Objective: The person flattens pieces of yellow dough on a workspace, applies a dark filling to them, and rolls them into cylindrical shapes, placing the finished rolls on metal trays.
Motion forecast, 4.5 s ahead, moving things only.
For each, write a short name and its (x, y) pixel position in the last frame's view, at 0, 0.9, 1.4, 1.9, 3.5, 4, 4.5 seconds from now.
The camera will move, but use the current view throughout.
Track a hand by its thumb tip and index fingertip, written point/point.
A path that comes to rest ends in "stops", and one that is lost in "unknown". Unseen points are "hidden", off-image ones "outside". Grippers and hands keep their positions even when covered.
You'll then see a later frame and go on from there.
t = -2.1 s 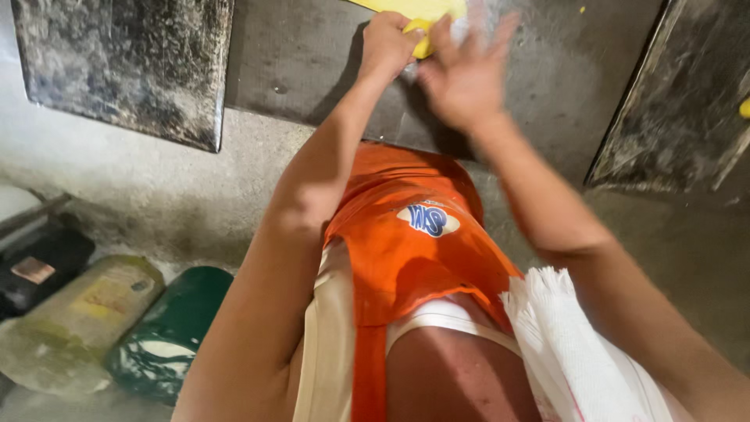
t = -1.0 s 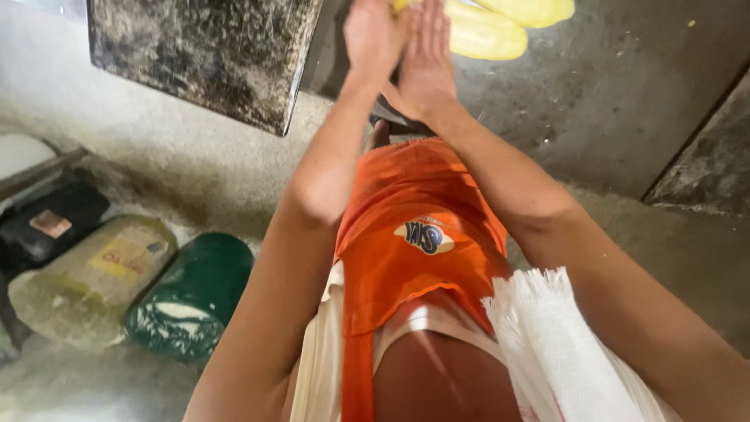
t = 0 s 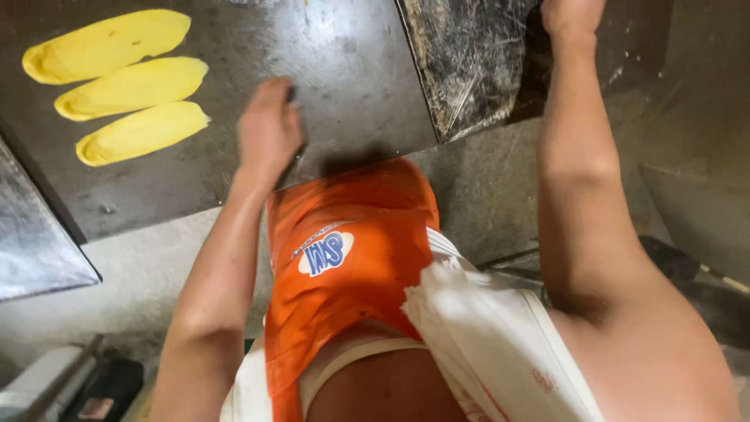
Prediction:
yellow dough piece: hidden (144, 223) (155, 172) (153, 178) (167, 161) stops
yellow dough piece: hidden outside outside outside outside (212, 172) (177, 184)
left hand: (290, 110)/(289, 82) (146, 229)/(144, 217) (163, 169)/(153, 157) (152, 171)/(140, 164) (293, 125)/(274, 105) (226, 169)/(193, 161) (174, 187)/(174, 176)

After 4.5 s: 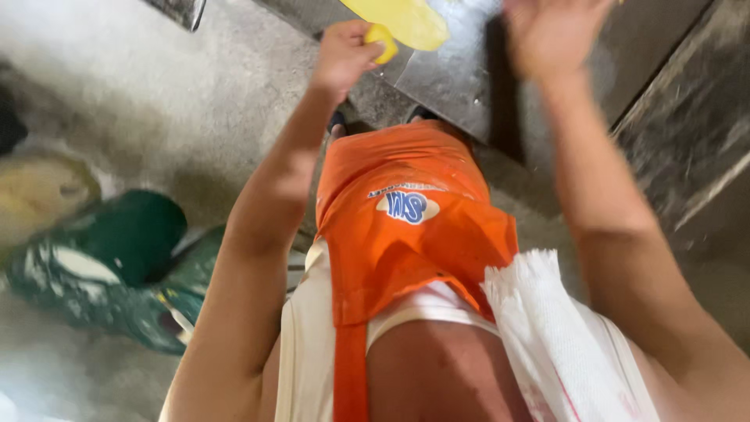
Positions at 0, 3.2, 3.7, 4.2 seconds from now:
yellow dough piece: (380, 42) (439, 19) stops
left hand: (383, 44)/(385, 34) (337, 130)/(330, 126) (352, 132)/(343, 130) (358, 134)/(349, 132)
right hand: (514, 18)/(527, 7) outside outside unknown

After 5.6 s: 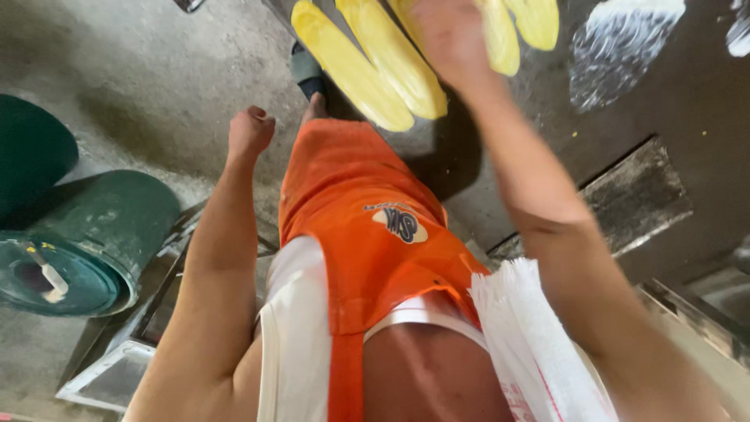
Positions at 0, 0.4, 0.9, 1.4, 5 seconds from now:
left hand: (270, 120)/(261, 115) (265, 120)/(256, 114) (276, 123)/(268, 118) (337, 48)/outside (406, 138)/(408, 108)
right hand: (419, 17)/(425, 10) (410, 68)/(424, 22) unknown

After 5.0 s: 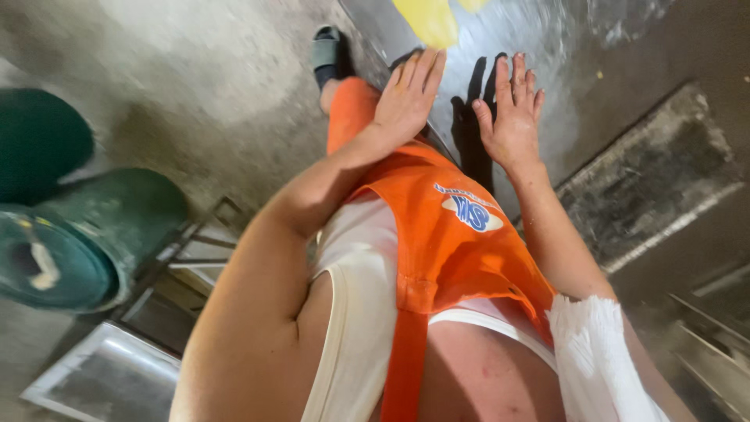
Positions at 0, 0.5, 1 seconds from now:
right hand: (478, 103)/(505, 59) (439, 93)/(466, 46) (445, 95)/(479, 57)

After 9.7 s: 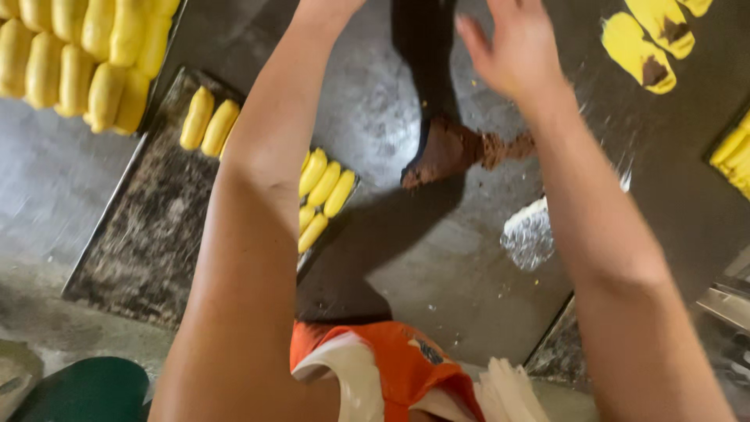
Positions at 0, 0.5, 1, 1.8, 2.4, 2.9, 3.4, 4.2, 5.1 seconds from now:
bunch of yellow dough pieces: hidden hidden (609, 126) (580, 409) (590, 385) (561, 326) stops
yellow dough piece: hidden hidden hidden hidden (493, 300) (390, 285) (391, 225) (416, 237) (416, 215)

